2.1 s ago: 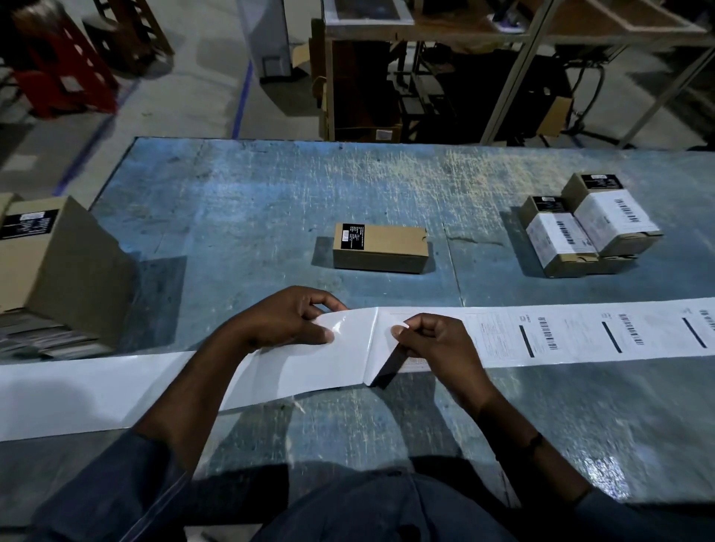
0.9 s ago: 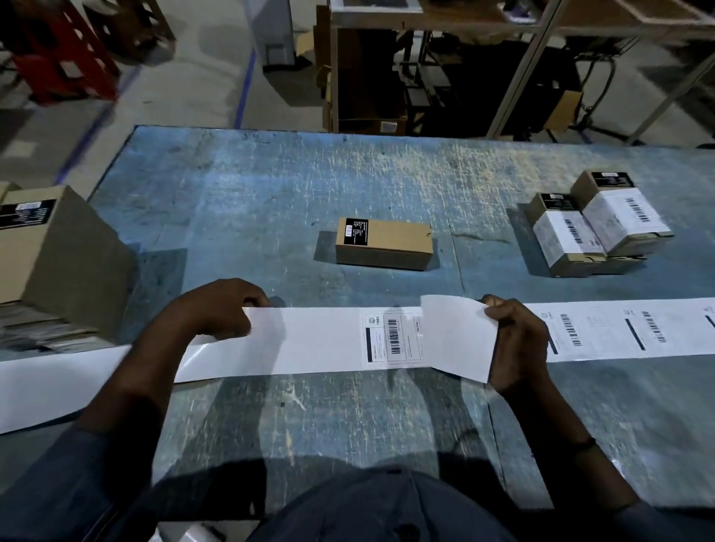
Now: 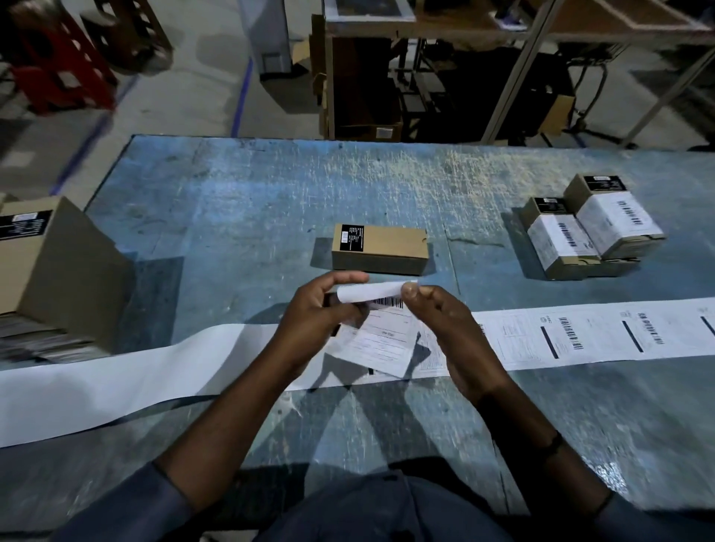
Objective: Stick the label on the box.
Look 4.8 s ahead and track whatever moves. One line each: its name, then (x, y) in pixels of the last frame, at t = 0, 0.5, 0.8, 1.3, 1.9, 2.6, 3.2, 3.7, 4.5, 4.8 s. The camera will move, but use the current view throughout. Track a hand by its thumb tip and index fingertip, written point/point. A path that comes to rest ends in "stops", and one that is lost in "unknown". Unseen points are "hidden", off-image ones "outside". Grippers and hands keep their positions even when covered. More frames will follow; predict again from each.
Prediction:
white barcode shipping label: (380, 330) (383, 327) (389, 316) (399, 278) (397, 240) (400, 243) (399, 244) (397, 247) (401, 233) (392, 242)
left hand: (357, 315)/(364, 281) (363, 310)/(363, 291) (365, 300)/(367, 290) (376, 271)/(372, 254) (371, 232)/(354, 210) (375, 233)/(353, 189) (370, 232)/(348, 187) (369, 234)/(356, 195) (373, 237)/(377, 225) (376, 239)/(374, 222)
right hand: (408, 288)/(398, 299) (415, 310)/(412, 304) (424, 299)/(424, 298) (429, 264)/(445, 266) (420, 231)/(432, 231) (421, 235)/(433, 234) (423, 235)/(432, 237) (421, 237)/(428, 238) (382, 269)/(381, 242) (396, 255)/(405, 237)

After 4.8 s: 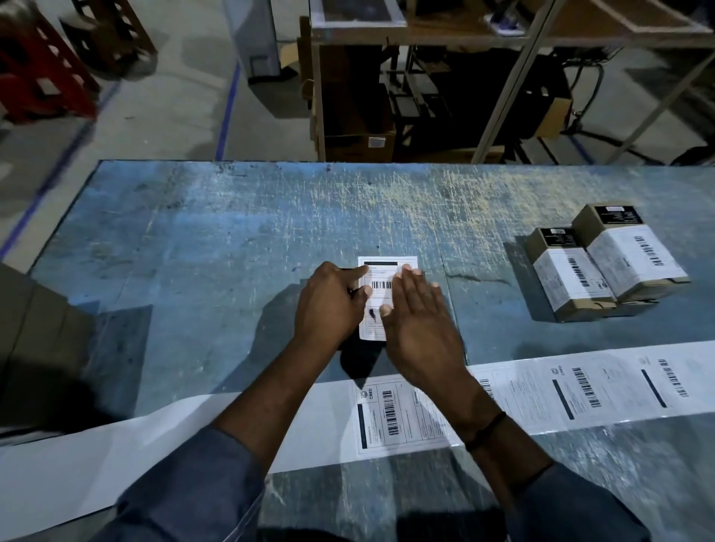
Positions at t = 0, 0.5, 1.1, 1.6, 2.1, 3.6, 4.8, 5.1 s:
white barcode shipping label: (384, 291) (387, 306) (380, 313) (391, 303) (398, 294) (395, 305) stops
small cardboard box with black sticker: (374, 293) (379, 294) (371, 293) (378, 297) (382, 316) (387, 313) (381, 313) (382, 314)
left hand: (367, 286)/(364, 265) (372, 286)/(365, 264) (375, 287)/(357, 265) (354, 304)/(364, 266) (355, 313)/(363, 294) (384, 298)/(381, 290) (379, 292)/(383, 290) (382, 299)/(383, 291)
right hand: (389, 306)/(400, 280) (391, 279)/(387, 273) (379, 284)/(366, 272) (426, 319)/(423, 268) (419, 319)/(415, 297) (404, 292)/(401, 289) (395, 311)/(392, 292) (397, 321)/(392, 291)

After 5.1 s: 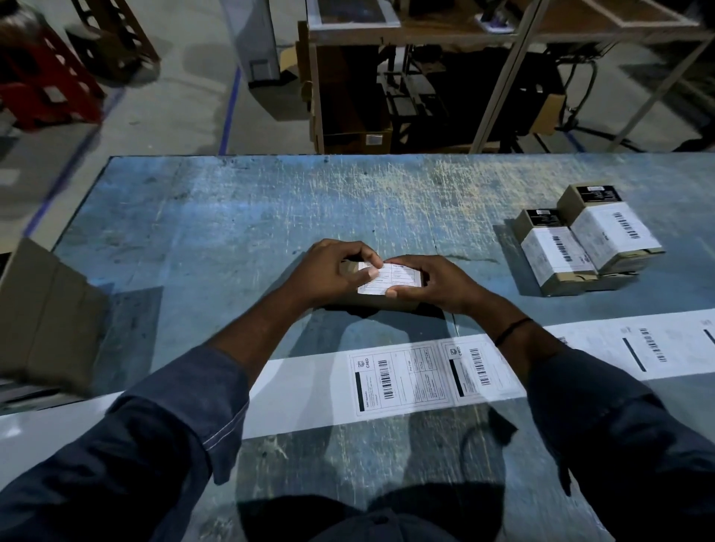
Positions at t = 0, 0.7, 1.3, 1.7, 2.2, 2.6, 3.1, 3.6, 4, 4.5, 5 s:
white barcode shipping label: (389, 279) (388, 277) (387, 278) (389, 280) (392, 276) (391, 303) (387, 313) (387, 315) (379, 310) (422, 295) (430, 303)
small cardboard box with black sticker: (375, 287) (377, 283) (378, 285) (379, 286) (379, 284) (373, 304) (375, 317) (379, 320) (372, 314) (394, 293) (423, 294)
left hand: (376, 273)/(377, 265) (365, 292)/(374, 252) (360, 290)/(353, 255) (360, 288)/(356, 274) (362, 291)/(360, 272) (362, 315)/(354, 276) (362, 336)/(354, 288) (365, 332)/(360, 300) (366, 325)/(349, 275) (395, 298)/(368, 259) (379, 298)/(376, 280)
right hand: (390, 294)/(385, 267) (401, 299)/(390, 257) (409, 297)/(424, 267) (404, 294)/(415, 272) (394, 297)/(411, 252) (400, 330)/(416, 291) (397, 329)/(410, 276) (384, 345)/(397, 280) (370, 331)/(385, 274) (419, 277)/(386, 285) (416, 305)/(442, 278)

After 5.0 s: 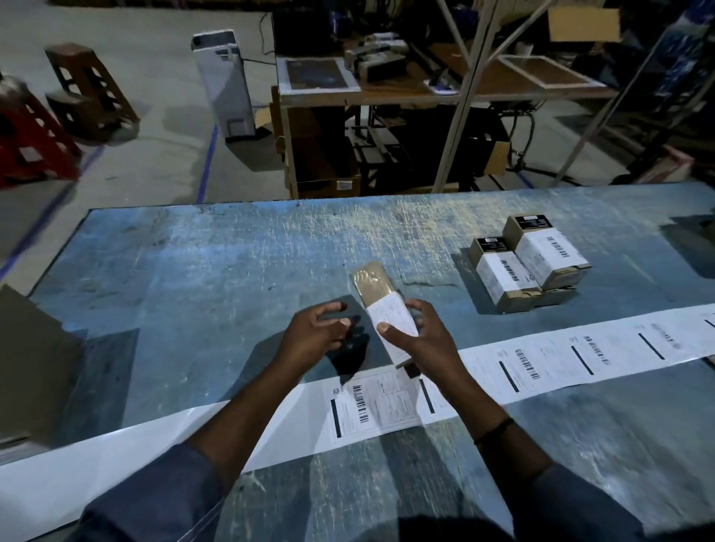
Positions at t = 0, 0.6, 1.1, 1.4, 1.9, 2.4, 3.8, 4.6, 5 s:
white barcode shipping label: (392, 322) (457, 308) (506, 252) (509, 250) (510, 252) (519, 255) stops
small cardboard box with black sticker: (385, 314) (451, 298) (503, 247) (508, 245) (508, 245) (515, 251) stops
small cardboard box with black sticker: hidden hidden hidden hidden hidden hidden outside (317, 307) (328, 305)
left hand: (349, 323)/(346, 308) (434, 308)/(437, 292) (484, 269)/(482, 240) (485, 270)/(494, 242) (476, 273)/(484, 257) (392, 298)/(396, 285) (16, 388)/outside (347, 339)/(313, 297) (306, 278)/(307, 255)
right hand: (381, 326)/(404, 301) (451, 333)/(482, 288) (510, 264)/(531, 253) (507, 269)/(533, 254) (508, 274)/(526, 253) (413, 303)/(419, 280) (4, 300)/(23, 300) (322, 287)/(334, 275) (309, 322)/(349, 291)

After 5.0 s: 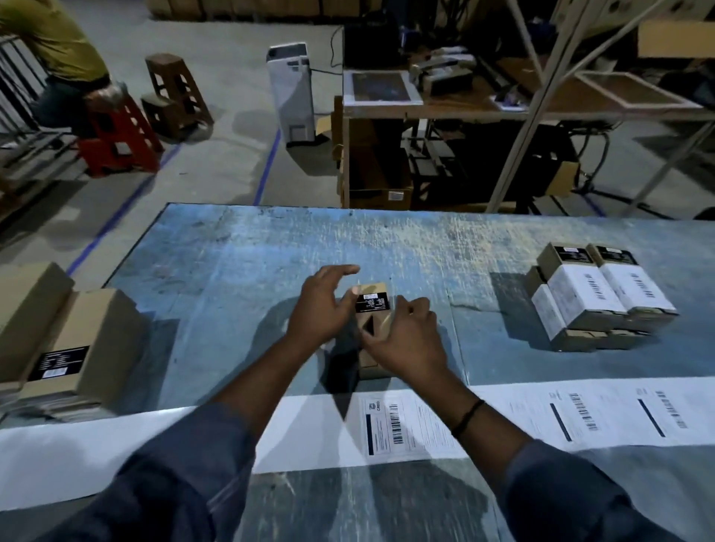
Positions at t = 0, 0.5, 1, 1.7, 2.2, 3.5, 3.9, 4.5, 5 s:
long white strip of label backing paper: (346, 430) (346, 430) (346, 430) (288, 444) (251, 453) (255, 466) (280, 431) (338, 425) (338, 425)
small cardboard box with black sticker: (373, 318) (378, 312) (390, 309) stops
white barcode shipping label: (409, 424) (409, 424) (409, 424) (409, 424) (303, 429) (308, 458) (356, 432) (425, 401) (373, 398)
left hand: (355, 289)/(358, 267) (352, 304)/(353, 292) (355, 392)/(343, 348) (283, 423)/(284, 420) (282, 414)/(284, 418) (272, 448)/(277, 430) (235, 434)/(245, 414) (307, 434)/(311, 347) (373, 391)/(372, 366)
right hand: (353, 333)/(396, 307) (412, 340)/(396, 300) (406, 382)/(396, 346) (322, 427)/(334, 396) (273, 433)/(295, 439) (288, 430)/(303, 447) (367, 415)/(390, 434) (422, 393)/(411, 368) (430, 348)/(412, 378)

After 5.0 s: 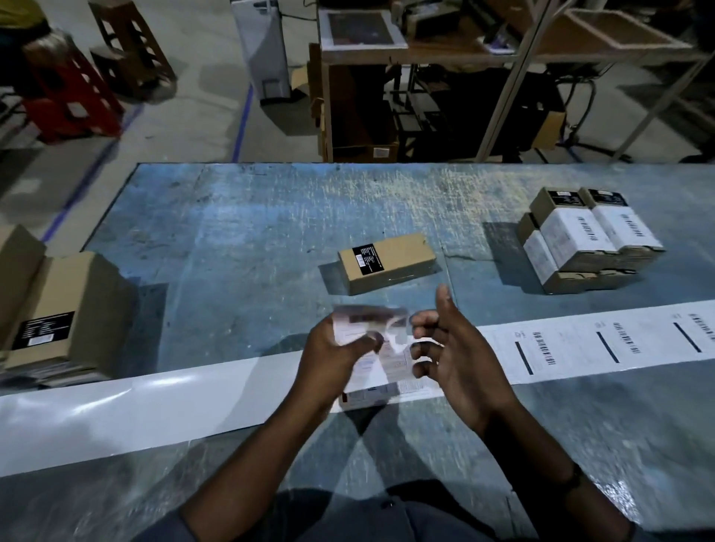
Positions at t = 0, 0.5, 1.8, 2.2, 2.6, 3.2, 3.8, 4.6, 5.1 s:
small cardboard box with black sticker: (387, 263) (387, 263) (387, 263) (387, 263) (387, 263) (387, 263) (372, 293) stops
white barcode shipping label: (374, 349) (434, 318) (390, 302) (390, 301) (390, 300) (389, 297) (385, 276) (382, 311) (384, 309)
left hand: (375, 340)/(373, 316) (394, 290)/(393, 285) (363, 292)/(360, 295) (364, 286)/(361, 292) (363, 286)/(357, 294) (361, 284)/(356, 294) (367, 295)/(370, 286) (371, 290)/(367, 270) (366, 290)/(351, 274)
right hand: (434, 292)/(415, 324) (470, 301)/(467, 306) (417, 292)/(415, 291) (413, 287)/(421, 285) (415, 284)/(420, 289) (415, 284)/(419, 288) (384, 306)/(382, 284) (392, 278)/(383, 269) (411, 275)/(413, 274)

